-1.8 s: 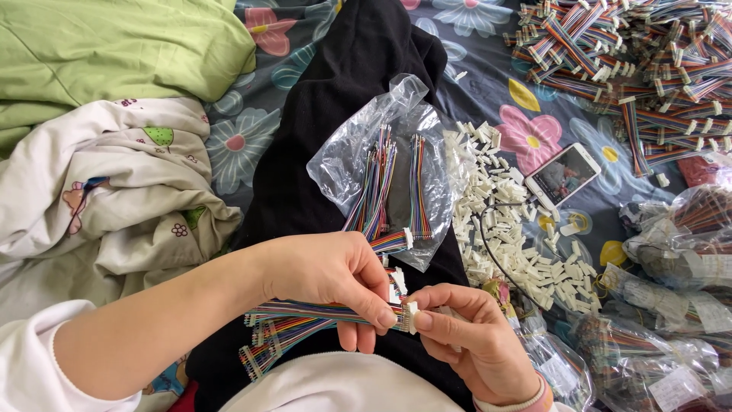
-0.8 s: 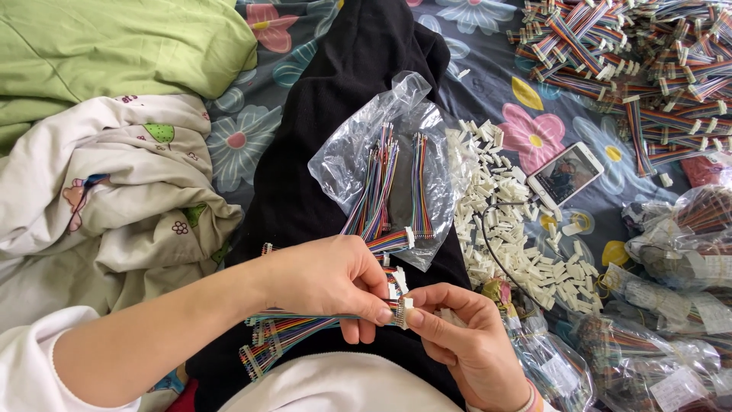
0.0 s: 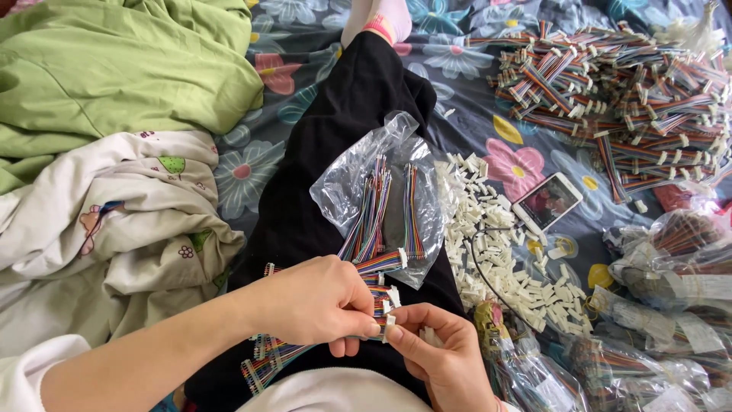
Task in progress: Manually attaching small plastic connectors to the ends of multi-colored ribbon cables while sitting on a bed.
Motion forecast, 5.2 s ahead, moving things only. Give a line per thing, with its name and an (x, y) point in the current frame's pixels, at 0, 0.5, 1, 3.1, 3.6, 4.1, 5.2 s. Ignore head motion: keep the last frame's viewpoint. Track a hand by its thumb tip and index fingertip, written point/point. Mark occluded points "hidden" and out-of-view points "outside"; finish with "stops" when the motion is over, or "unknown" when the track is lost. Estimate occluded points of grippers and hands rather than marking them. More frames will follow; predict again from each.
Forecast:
multi-colored ribbon cable: (412, 212) (412, 212) (412, 212) (412, 212) (412, 212) (407, 205) (386, 206)
left hand: (374, 328)/(356, 348) (371, 340)/(349, 351) (379, 330)/(360, 349) outside (410, 118)/(381, 141) (428, 270)/(379, 283) (419, 251)/(430, 247)

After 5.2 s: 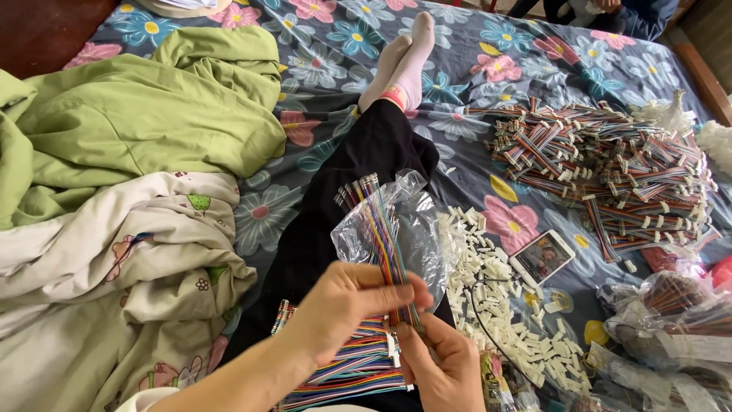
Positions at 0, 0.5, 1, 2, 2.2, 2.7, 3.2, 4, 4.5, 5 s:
multi-colored ribbon cable: (388, 254) (379, 267) (375, 279) (378, 365) (380, 367) (380, 370) (381, 370) (370, 337) (354, 356) (350, 362)
handful of white plastic connectors: hidden hidden hidden (476, 346) (477, 344) hidden hidden (444, 344) (425, 360) (420, 373)
left hand: (413, 292)/(423, 290) (386, 256)/(401, 260) (362, 220)/(385, 223) (435, 336)/(427, 352) (430, 333)/(422, 355) (434, 332)/(417, 357) (435, 342)/(439, 347) (423, 316)/(427, 328) (410, 341)/(414, 355) (409, 349)/(411, 363)
right hand: (402, 323)/(388, 341) (391, 334)/(388, 349) (421, 309)/(407, 314) (438, 320)/(431, 319) (443, 319)/(429, 313) (448, 316)/(427, 313) (452, 305)/(457, 367) (454, 306)/(433, 288) (415, 347)/(402, 306) (411, 337)/(393, 322)

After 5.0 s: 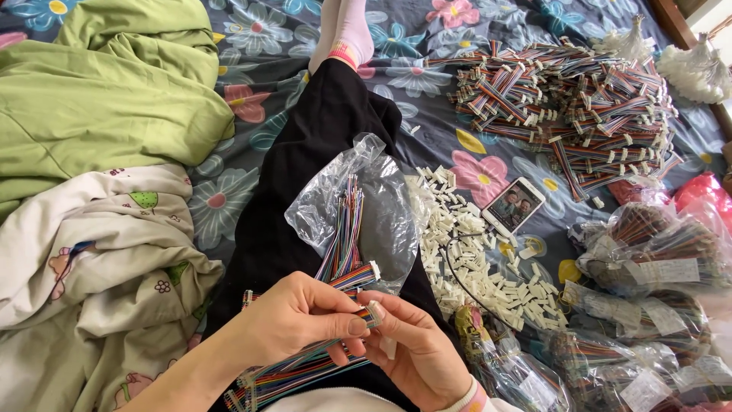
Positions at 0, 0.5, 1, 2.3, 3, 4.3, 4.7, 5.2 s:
small white plastic connector: (374, 311) (382, 341) (386, 343) (387, 341) (387, 336) (382, 337) (383, 334) (382, 327)
handful of white plastic connectors: (388, 343) (397, 333) hidden hidden hidden (417, 336) stops
left hand: (367, 326)/(372, 338) (368, 348)/(373, 357) (364, 353)/(356, 366) (365, 350)/(350, 359) (365, 346)/(348, 353) (363, 347)/(348, 356) (364, 345)/(350, 354) (370, 336)/(357, 353)
right hand: (374, 310)/(357, 296) (372, 340)/(353, 308) (391, 344)/(382, 333) (393, 339)/(382, 329) (392, 336)/(382, 324) (387, 335)/(380, 327) (384, 333)/(381, 326) (383, 329)/(381, 325)

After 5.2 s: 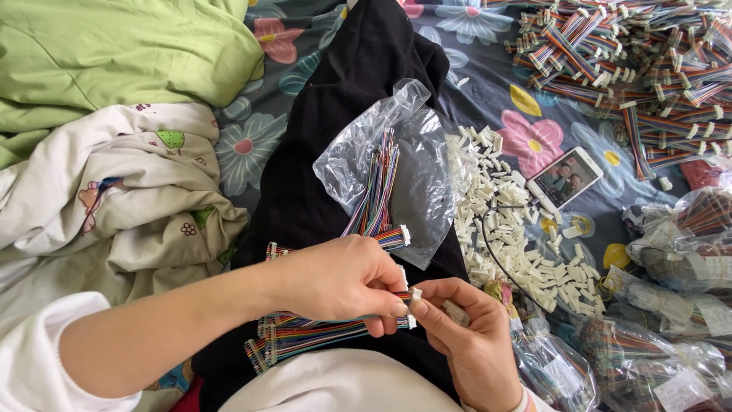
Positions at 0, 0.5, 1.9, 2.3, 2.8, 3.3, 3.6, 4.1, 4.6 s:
multi-colored ribbon cable: (332, 311) (336, 308) (336, 320) (331, 314) (329, 305) (332, 292) stops
handful of white plastic connectors: (455, 312) (456, 315) (452, 317) (443, 314) (442, 313) (446, 313) (441, 313) (436, 314) (435, 312)
left hand: (405, 311)/(390, 327) (401, 309)/(373, 324) (397, 302)/(371, 314) (393, 302)/(366, 311) (393, 296)/(381, 310) (387, 300)/(365, 307) (392, 301)/(370, 307) (388, 304)/(362, 313) (393, 303)/(365, 308)

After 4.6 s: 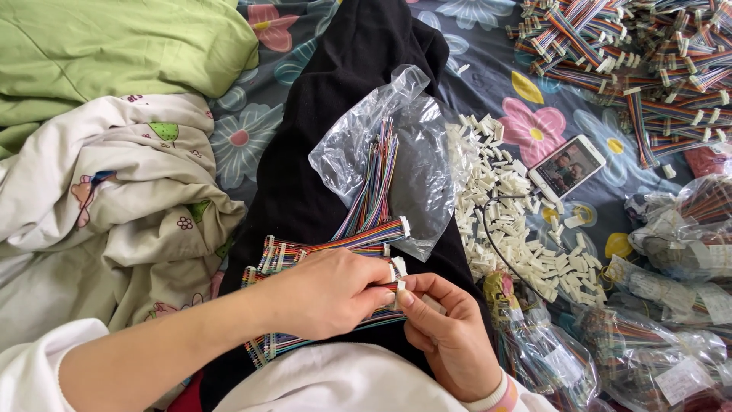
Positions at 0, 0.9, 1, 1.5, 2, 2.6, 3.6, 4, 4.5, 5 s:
multi-colored ribbon cable: (324, 285) (324, 292) (325, 285) (332, 283) (331, 291) (333, 292) (330, 280) (351, 273) (351, 273) hidden
multi-colored ribbon cable: hidden hidden hidden hidden hidden hidden (378, 204) (395, 199) (411, 204) (438, 182)
small white plastic connector: (399, 291) (399, 291) (401, 287) (412, 280) (411, 285) (410, 290) (392, 278) hidden hidden hidden
left hand: (389, 295)/(361, 300) (389, 292)/(364, 302) (394, 288)/(364, 296) (392, 298)/(390, 293) (394, 300)/(390, 300) (398, 290)/(393, 285) (385, 241)/(348, 234) (393, 222)/(373, 236) (393, 233)/(388, 244) (435, 249)/(460, 253)
right hand: (403, 292)/(399, 294) (403, 292)/(402, 297) (405, 289)/(401, 291) (417, 281)/(410, 282) (419, 285)/(407, 269) (416, 288)/(409, 279) (395, 276)/(400, 289) (401, 235)/(412, 275) (432, 231)/(421, 220) (417, 264)/(419, 299)

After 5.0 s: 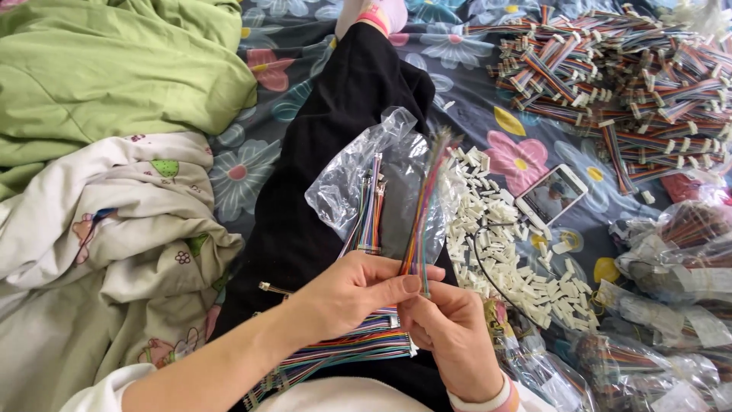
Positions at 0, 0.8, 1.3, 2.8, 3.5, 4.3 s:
multi-colored ribbon cable: (422, 217) (392, 230) (375, 247) (365, 341) (358, 330) (350, 301)
left hand: (420, 283)/(444, 285) (398, 246)/(420, 233) (364, 200)/(386, 196) (426, 311)/(429, 320) (414, 294)/(419, 305) (381, 253)/(395, 260)
right hand: (405, 296)/(408, 330) (394, 304)/(375, 318) (390, 319)/(374, 333) (439, 280)/(415, 286) (439, 279)/(422, 278) (452, 275)/(430, 257)

